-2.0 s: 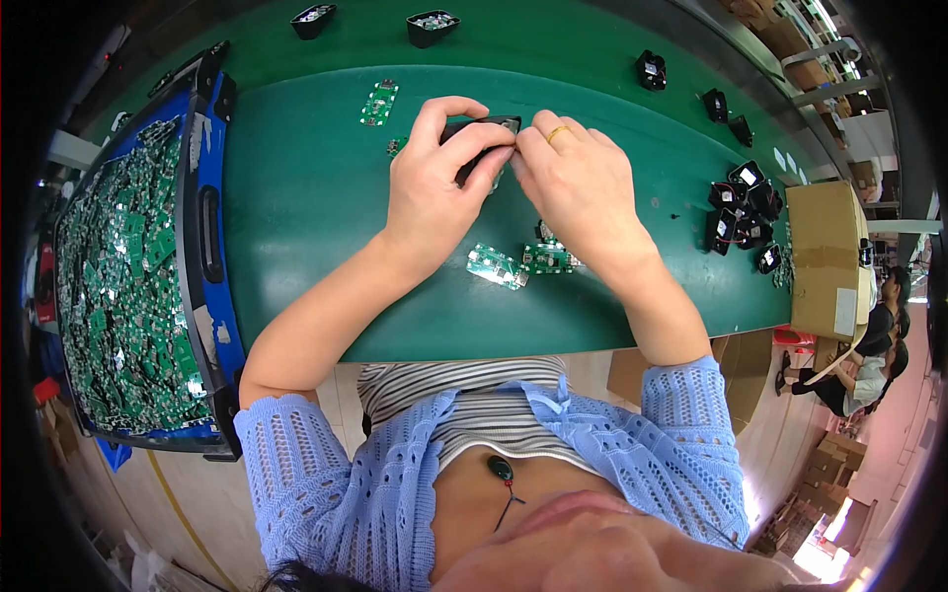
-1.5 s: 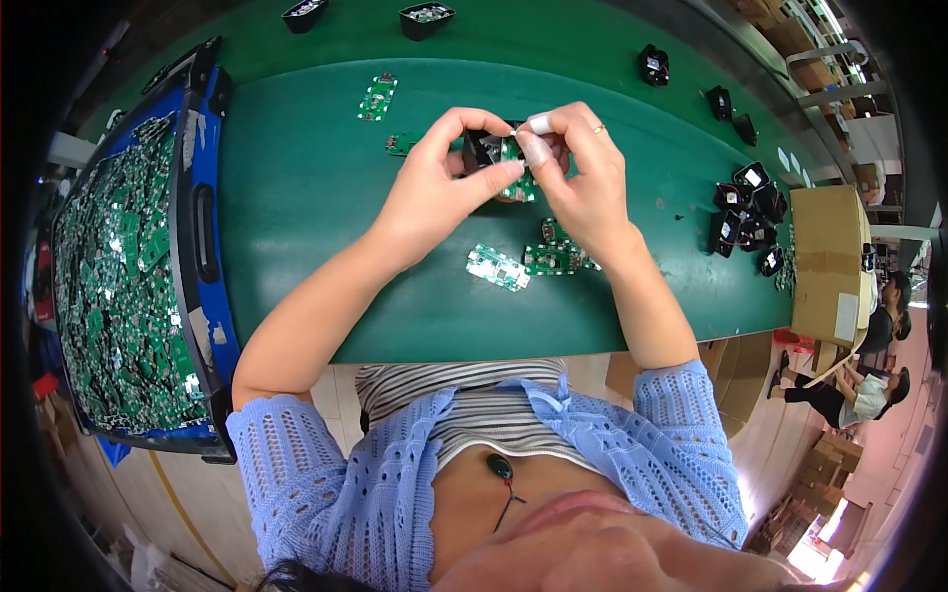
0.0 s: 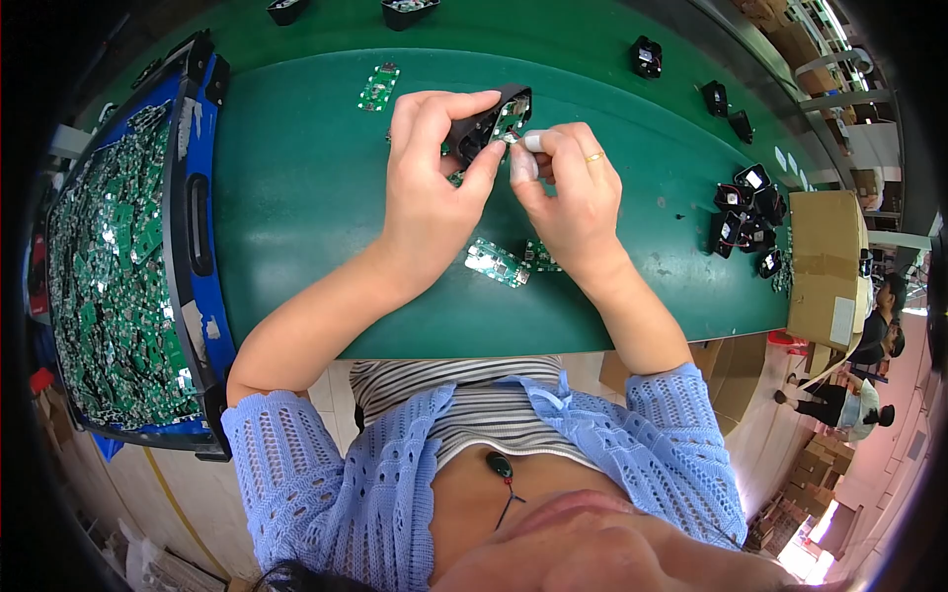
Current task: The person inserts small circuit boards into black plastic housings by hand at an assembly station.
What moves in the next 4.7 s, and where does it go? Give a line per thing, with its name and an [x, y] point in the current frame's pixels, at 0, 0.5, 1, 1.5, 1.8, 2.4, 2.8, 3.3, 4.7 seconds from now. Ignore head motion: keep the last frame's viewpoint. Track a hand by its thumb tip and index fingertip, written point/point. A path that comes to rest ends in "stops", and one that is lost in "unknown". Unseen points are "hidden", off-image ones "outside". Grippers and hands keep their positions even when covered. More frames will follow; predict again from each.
black plastic housing: [486, 126] [481, 123] [504, 134] [490, 114] [484, 146] [475, 133] [482, 155] [488, 145] [499, 140]
green circuit board: [510, 121] [508, 117] [524, 143] [508, 127] [501, 154] [500, 149] [526, 141] [485, 173] [490, 181]
left hand: [500, 145]/[494, 97] [500, 143]/[489, 100] [507, 165]/[513, 129] [492, 123]/[477, 95] [481, 121]/[494, 123] [491, 128]/[490, 118] [491, 154]/[485, 132] [495, 138]/[493, 131] [509, 145]/[511, 131]
right hand: [522, 145]/[536, 143] [518, 146]/[537, 143] [528, 151]/[542, 153] [519, 144]/[542, 116] [537, 153]/[553, 124] [535, 169]/[543, 153] [567, 140]/[583, 124] [519, 179]/[513, 165] [512, 194]/[504, 184]

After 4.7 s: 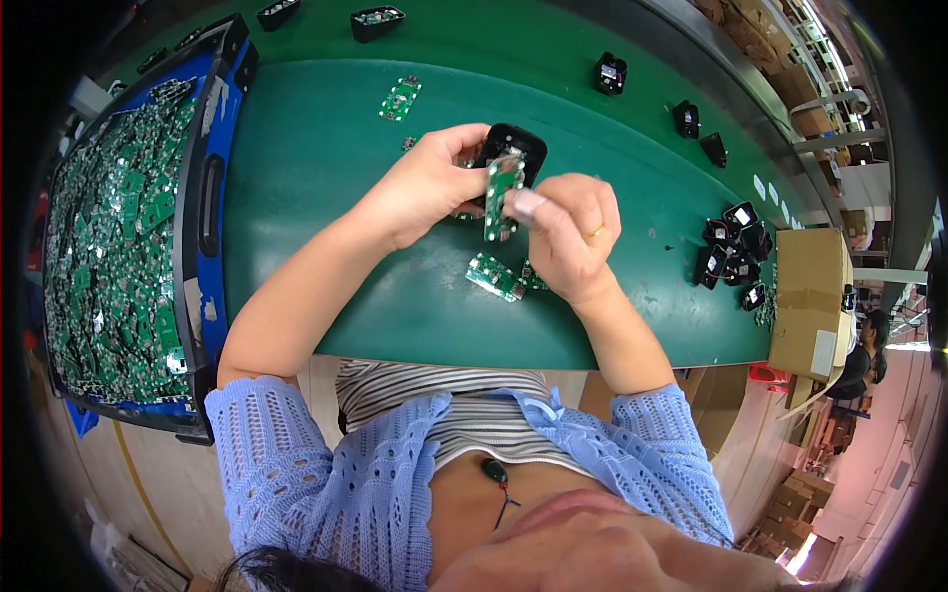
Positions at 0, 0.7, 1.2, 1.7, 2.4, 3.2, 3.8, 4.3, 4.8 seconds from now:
black plastic housing: [511, 160] [526, 159] [526, 164] [523, 118] [498, 32] stops
green circuit board: [502, 195] [529, 163] [529, 166] [524, 116] [511, 26] stops
black plastic housing: [609, 73] [609, 73] [609, 73] [609, 73] [592, 63] [543, 99] [525, 172] [516, 179] [543, 179]
green circuit board: hidden hidden hidden [573, 271] [573, 271] [573, 271] [575, 212] [518, 167] [514, 167]
left hand: [520, 165]/[521, 154] [523, 160]/[527, 140] [523, 164]/[526, 148] [525, 106]/[525, 98] [521, 19]/[488, 7] [518, 75]/[503, 55] [490, 156]/[482, 152] [498, 160]/[498, 152] [506, 158]/[508, 152]
right hand: [517, 212]/[513, 201] [540, 168]/[548, 159] [542, 183]/[541, 165] [533, 131]/[535, 98] [577, 76]/[599, 68] [616, 107]/[613, 98] [592, 225]/[601, 222] [564, 175]/[565, 173] [545, 179]/[561, 177]

